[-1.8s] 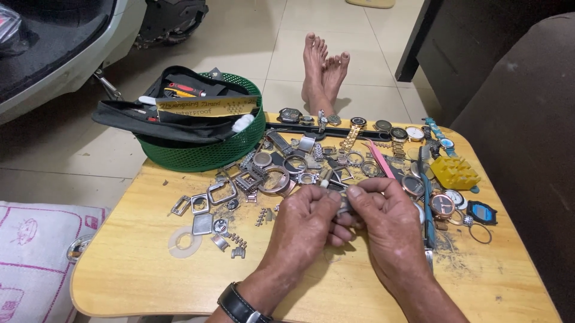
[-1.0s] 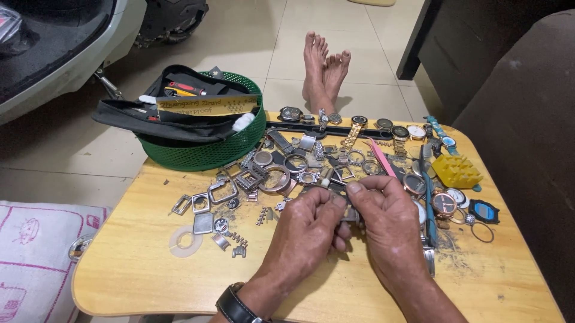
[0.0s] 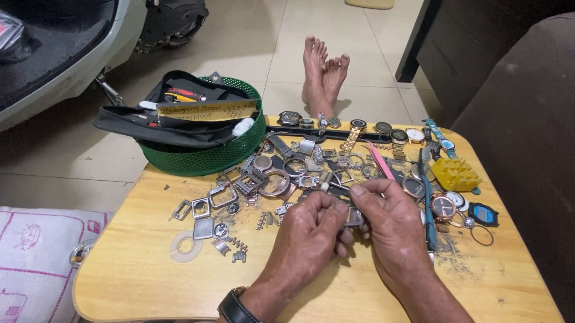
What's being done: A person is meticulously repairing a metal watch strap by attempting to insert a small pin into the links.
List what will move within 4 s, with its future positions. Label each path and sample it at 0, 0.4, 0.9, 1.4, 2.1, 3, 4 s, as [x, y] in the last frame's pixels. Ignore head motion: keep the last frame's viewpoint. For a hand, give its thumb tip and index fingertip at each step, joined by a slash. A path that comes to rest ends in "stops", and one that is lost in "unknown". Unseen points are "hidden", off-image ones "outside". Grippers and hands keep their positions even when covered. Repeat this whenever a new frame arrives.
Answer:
silver metal watch piece: [352, 216] [345, 213] [346, 214] [342, 209] [345, 210] [349, 213] [354, 218]
left hand: [345, 209]/[349, 217] [339, 207]/[345, 210] [340, 205]/[347, 212] [335, 202]/[341, 203] [336, 205]/[342, 205] [340, 204]/[346, 208] [346, 212]/[353, 218]

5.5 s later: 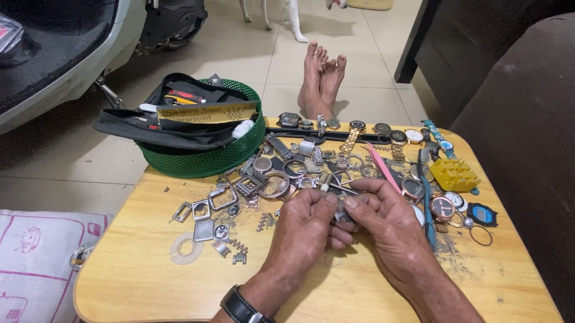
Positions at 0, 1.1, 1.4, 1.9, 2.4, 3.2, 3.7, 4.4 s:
silver metal watch piece: [342, 212] [345, 212] [346, 213] [353, 217] [352, 216] [346, 211] stops
left hand: [332, 201]/[338, 204] [340, 201]/[346, 206] [338, 201]/[346, 207] [345, 206]/[352, 214] [343, 205]/[349, 211] [334, 197]/[342, 208] stops
right hand: [354, 205]/[354, 184] [354, 200]/[354, 183] [355, 197]/[352, 183] [356, 192]/[355, 186] [355, 192]/[352, 187] [355, 197]/[358, 185] stops

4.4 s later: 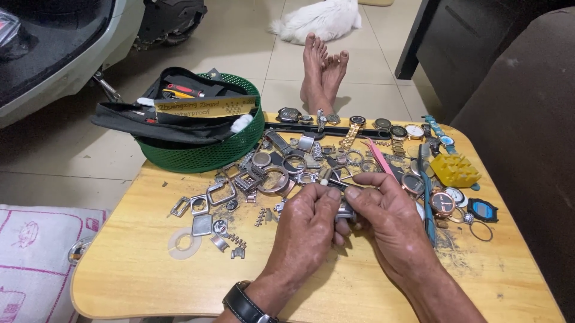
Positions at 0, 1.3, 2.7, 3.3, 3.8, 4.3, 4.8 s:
silver metal watch piece: [344, 210] [351, 214] [348, 205] [344, 209] [355, 215] [352, 210] [351, 211]
left hand: [337, 195]/[345, 202] [344, 201]/[351, 210] [341, 203]/[350, 197] [337, 199]/[347, 199] [347, 212]/[357, 206] [342, 204]/[349, 200] [344, 207]/[338, 181]

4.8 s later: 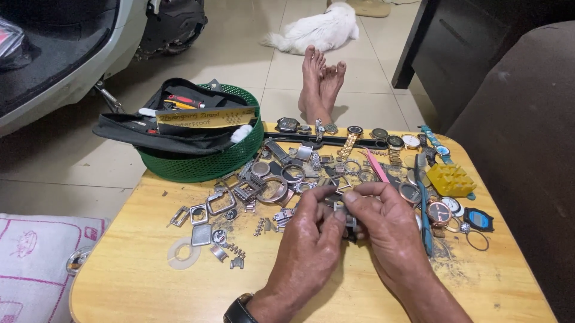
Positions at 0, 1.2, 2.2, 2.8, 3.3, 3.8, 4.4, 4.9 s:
left hand: [341, 215]/[335, 188] [345, 223]/[341, 199] [338, 211]/[348, 213] [334, 214]/[338, 199] [337, 215]/[338, 198] [339, 213]/[334, 192] [337, 206]/[345, 221] [344, 208]/[348, 228]

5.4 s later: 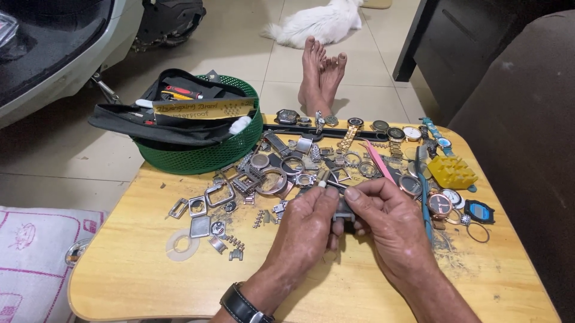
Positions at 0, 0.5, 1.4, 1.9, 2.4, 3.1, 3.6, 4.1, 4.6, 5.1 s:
silver metal watch piece: [343, 211] [348, 212] [344, 210] [354, 215] [347, 213] [346, 212] [345, 210] [342, 209] [342, 207] [346, 213]
left hand: [333, 194]/[344, 212] [341, 198]/[349, 215] [338, 197]/[347, 213] [347, 202]/[355, 218] [340, 200]/[347, 215] [341, 208]/[343, 221] [338, 205]/[338, 221] [336, 199]/[335, 216] [333, 199]/[338, 219] [339, 202]/[342, 222]
right hand: [353, 198]/[352, 193] [355, 195]/[354, 186] [356, 199]/[353, 184] [361, 190]/[357, 187] [356, 199]/[356, 188] [353, 195]/[352, 186] [352, 197]/[352, 189] [348, 202]/[348, 191] [352, 202]/[351, 195] [355, 201]/[352, 195]

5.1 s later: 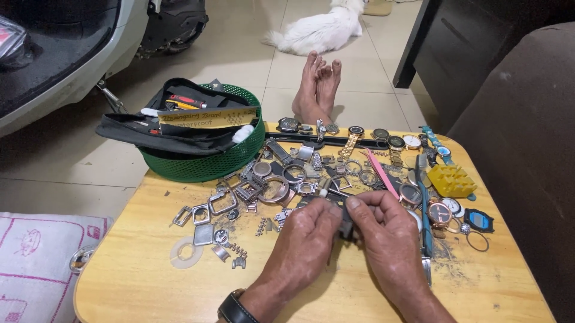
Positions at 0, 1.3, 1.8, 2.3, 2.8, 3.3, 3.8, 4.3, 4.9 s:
silver metal watch piece: [345, 221] [343, 215] [341, 215] [344, 216] [344, 216] [337, 205] [338, 207] [334, 204] [316, 210]
left hand: [338, 211]/[342, 230] [338, 215]/[341, 224] [334, 216]/[343, 215] [338, 216]/[341, 213] [337, 213]/[340, 211] [332, 208]/[338, 203] [333, 209]/[339, 204] [332, 211]/[336, 204] [319, 217]/[316, 212]
right hand: [355, 209]/[351, 203] [354, 211]/[356, 197] [354, 209]/[349, 202] [349, 209]/[348, 203] [351, 207]/[347, 201] [348, 205]/[338, 210] [345, 205]/[334, 209] [343, 203]/[335, 207] [329, 204]/[318, 204]

